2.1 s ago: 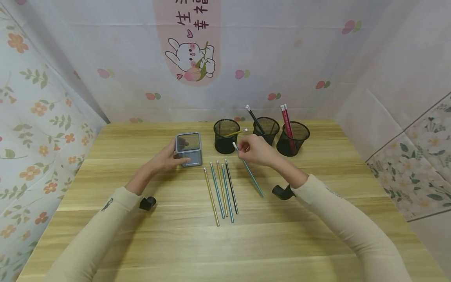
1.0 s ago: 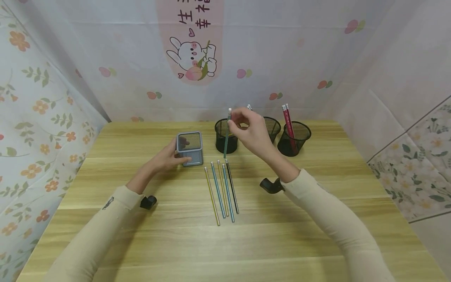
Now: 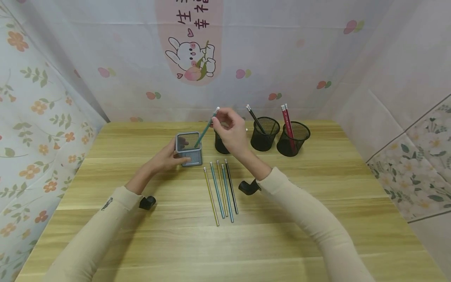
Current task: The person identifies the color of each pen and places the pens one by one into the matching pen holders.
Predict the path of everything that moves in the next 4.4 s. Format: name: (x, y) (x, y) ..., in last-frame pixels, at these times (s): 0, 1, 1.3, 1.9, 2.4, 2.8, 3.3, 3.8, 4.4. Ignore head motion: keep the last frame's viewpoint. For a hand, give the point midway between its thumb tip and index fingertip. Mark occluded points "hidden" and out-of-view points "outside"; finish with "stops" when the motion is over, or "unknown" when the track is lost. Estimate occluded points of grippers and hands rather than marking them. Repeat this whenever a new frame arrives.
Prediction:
blue pencil: (206, 129) (198, 147) stops
right hand: (215, 117) (206, 136) (209, 144) (220, 154) (225, 156) (229, 161) (232, 166) stops

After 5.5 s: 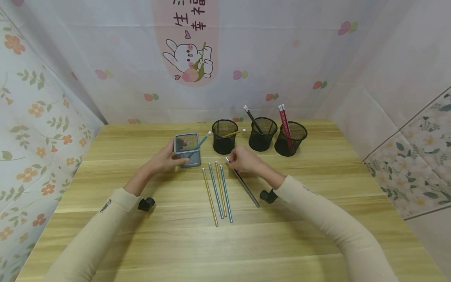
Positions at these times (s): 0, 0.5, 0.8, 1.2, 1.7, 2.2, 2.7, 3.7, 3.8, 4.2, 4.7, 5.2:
black pencil: (243, 183) (246, 176) (250, 169) (257, 150) (264, 124) (266, 109) (265, 110) (260, 130) (259, 130) (256, 130) (255, 126) (255, 126)
right hand: (233, 165) (236, 159) (241, 151) (252, 132) (265, 107) (270, 92) (268, 94) (260, 118) (260, 118) (257, 122) (260, 123) (259, 128)

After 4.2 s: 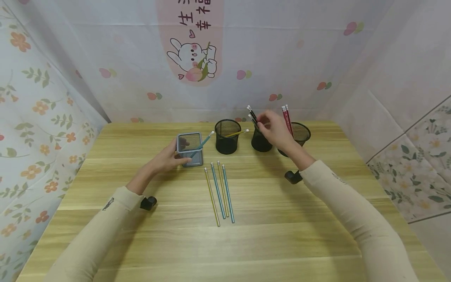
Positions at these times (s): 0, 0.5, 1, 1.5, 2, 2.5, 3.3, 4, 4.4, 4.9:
blue pencil: (228, 194) (228, 194) (228, 194) (228, 194) (228, 194) (228, 194) (229, 194) (234, 192) (236, 193) (235, 184)
right hand: (260, 122) (264, 123) (262, 129) (258, 139) (248, 154) (238, 166) (229, 176) (230, 178) (230, 179) (230, 168)

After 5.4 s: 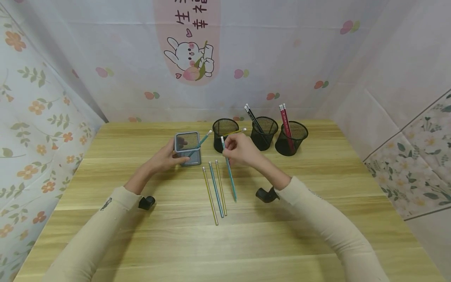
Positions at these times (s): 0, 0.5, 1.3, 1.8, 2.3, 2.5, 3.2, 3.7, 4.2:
blue pencil: (229, 169) (222, 154) (217, 129) (215, 125) (210, 124) (208, 125) (202, 133) (195, 136) (195, 136)
right hand: (227, 151) (226, 136) (227, 115) (225, 111) (220, 110) (217, 112) (209, 121) (205, 130) (207, 144)

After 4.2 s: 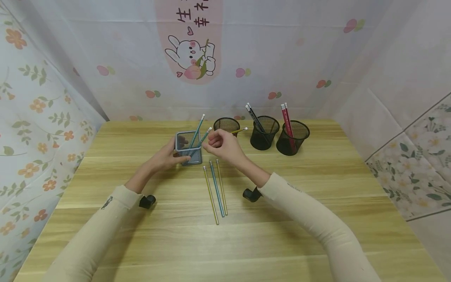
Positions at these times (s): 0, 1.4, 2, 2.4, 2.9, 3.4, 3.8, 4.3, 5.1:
yellow pencil: (222, 187) (222, 187) (222, 187) (222, 188) (223, 188) (226, 187) (227, 186) (230, 183) (232, 173)
right hand: (208, 143) (221, 165) (221, 172) (221, 173) (223, 173) (223, 173) (224, 172) (228, 167) (229, 156)

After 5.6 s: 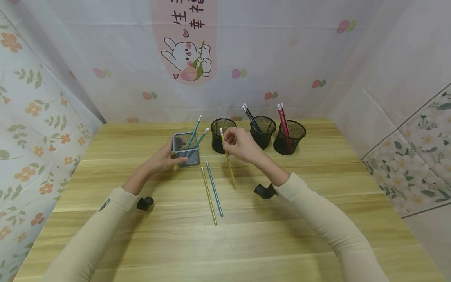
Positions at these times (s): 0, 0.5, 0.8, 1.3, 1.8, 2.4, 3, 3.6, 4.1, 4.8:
yellow pencil: (228, 158) (225, 141) (225, 133) (227, 116) (233, 112) (231, 121) (229, 130) stops
right hand: (226, 144) (226, 129) (227, 121) (232, 105) (240, 101) (239, 112) (237, 120) (239, 115) (243, 111) (232, 126)

